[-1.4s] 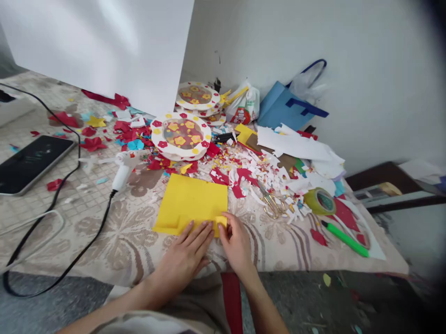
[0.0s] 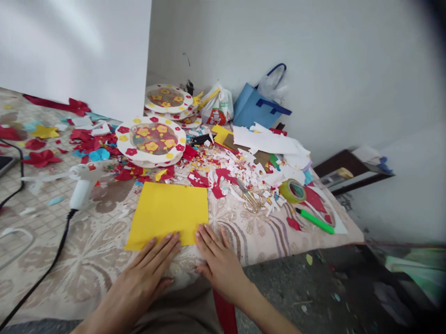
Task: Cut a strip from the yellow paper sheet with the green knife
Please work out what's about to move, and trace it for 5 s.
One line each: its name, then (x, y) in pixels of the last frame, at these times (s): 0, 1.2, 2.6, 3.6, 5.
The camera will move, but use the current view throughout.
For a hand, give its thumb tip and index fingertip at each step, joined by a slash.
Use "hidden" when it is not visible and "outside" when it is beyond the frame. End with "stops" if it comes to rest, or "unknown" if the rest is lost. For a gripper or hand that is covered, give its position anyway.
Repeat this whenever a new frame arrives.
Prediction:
green utility knife: (315, 221) (309, 218) (281, 176) (254, 192) (223, 206)
left hand: (168, 271)/(182, 247) (177, 264)/(190, 243) (179, 260)/(189, 239) stops
right hand: (195, 268)/(195, 236) (312, 223)/(311, 215) (271, 180)/(272, 180) (251, 201)/(253, 194) (222, 215)/(220, 204)

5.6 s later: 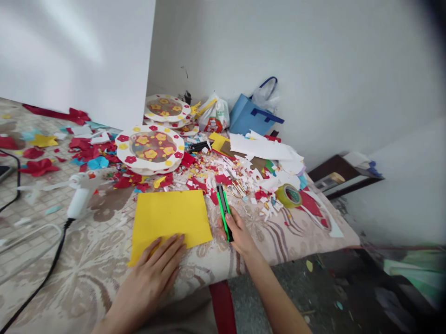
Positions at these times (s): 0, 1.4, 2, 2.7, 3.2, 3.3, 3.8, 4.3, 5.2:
yellow paper sheet: (170, 222) (170, 222) (172, 219) (172, 222) (173, 221) (173, 222) (168, 228) (165, 231) (173, 231)
green utility knife: (224, 212) (228, 212) (226, 215) (219, 231) (220, 231) (220, 231) (219, 224) (209, 227) (222, 222)
left hand: (176, 268)/(187, 247) (178, 269)/(188, 247) (162, 268)/(176, 247) (147, 269)/(162, 249) (154, 275)/(172, 253) (153, 276)/(172, 253) (164, 266)/(181, 261) (174, 259)/(199, 246) (185, 249)/(204, 235)
right hand: (226, 214)/(223, 215) (226, 218)/(224, 212) (224, 221)/(224, 221) (217, 236)/(213, 231) (218, 236)/(214, 227) (219, 236)/(214, 229) (217, 228)/(214, 224) (208, 231)/(203, 225) (220, 226)/(217, 221)

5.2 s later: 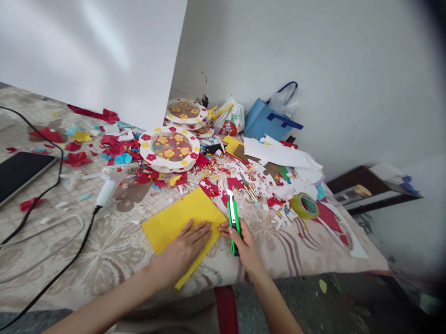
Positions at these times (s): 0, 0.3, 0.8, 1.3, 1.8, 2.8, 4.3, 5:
green utility knife: (233, 225) (233, 224) (227, 268) (244, 262) (246, 245) (229, 198) (217, 198) (227, 196)
left hand: (195, 247)/(214, 235) (190, 252)/(205, 236) (185, 247)/(205, 236) (187, 246)/(205, 234) (194, 250)/(206, 233) (199, 247)/(208, 234) (207, 252)/(211, 229) (203, 251)/(220, 239)
right hand: (231, 228)/(228, 223) (231, 226)/(228, 222) (236, 285)/(229, 256) (246, 280)/(242, 253) (250, 260)/(247, 240) (232, 209)/(229, 202) (218, 206)/(217, 200) (227, 200)/(225, 199)

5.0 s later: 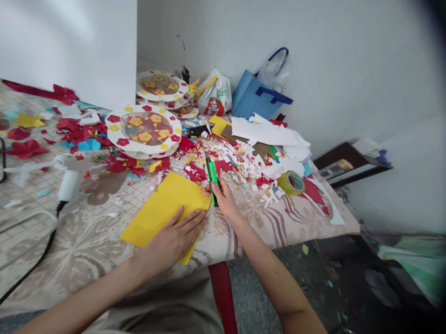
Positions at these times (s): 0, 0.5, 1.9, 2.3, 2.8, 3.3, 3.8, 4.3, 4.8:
green utility knife: (213, 180) (212, 180) (219, 182) (219, 184) (210, 185) (195, 194) (223, 201) (229, 243) (220, 280)
left hand: (191, 236)/(208, 222) (180, 254)/(201, 240) (173, 277)/(193, 262) (163, 274)/(193, 262) (173, 260)/(192, 246) (175, 248)/(189, 235) (173, 238)/(185, 220) (184, 226)/(197, 211) (183, 225)/(201, 213)
right hand: (213, 183)/(211, 183) (213, 184)/(212, 184) (219, 185)/(216, 185) (220, 186)/(216, 186) (209, 194)/(210, 183) (202, 203)/(199, 190) (226, 210)/(224, 200) (235, 255)/(230, 238) (231, 292)/(221, 272)

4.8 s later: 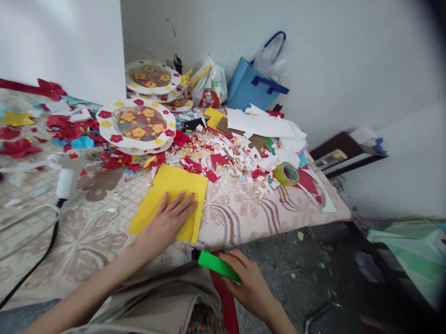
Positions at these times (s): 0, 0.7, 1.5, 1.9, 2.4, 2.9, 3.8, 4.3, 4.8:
green utility knife: (217, 265) (217, 267) (216, 267) (218, 265) (220, 253) (221, 244) (221, 238) (221, 240) (223, 236)
left hand: (180, 217)/(197, 206) (192, 223)/(200, 205) stops
right hand: (227, 276)/(218, 258) (226, 280)/(220, 260) (225, 280)/(219, 260) (227, 276)/(221, 257) (231, 262)/(223, 246) (232, 252)/(224, 238) (232, 246)/(224, 232) (232, 248)/(224, 233) (233, 244)/(226, 230)

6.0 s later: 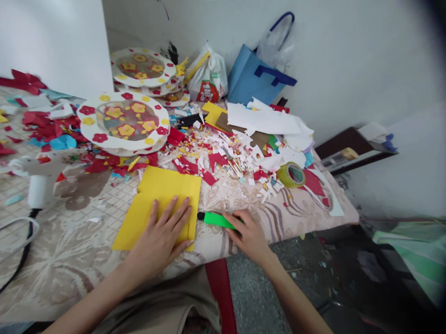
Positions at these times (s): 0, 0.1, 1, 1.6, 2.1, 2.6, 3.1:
green utility knife: (218, 220) (218, 218) (219, 185) (255, 174) (265, 184) stops
yellow paper strip: hidden hidden hidden (194, 217) (195, 222) (195, 224) (182, 209)
left hand: (193, 240)/(193, 211) (192, 239)/(193, 210) (192, 240)/(193, 210) (188, 240)/(193, 213) (186, 240)/(195, 221) (185, 241)/(195, 226) (179, 243)/(194, 236)
right hand: (229, 228)/(222, 214) (229, 226)/(223, 212) (228, 193)/(223, 181) (258, 182)/(260, 173) (201, 198)/(204, 187) (197, 199)/(201, 190) (173, 179)/(174, 181)

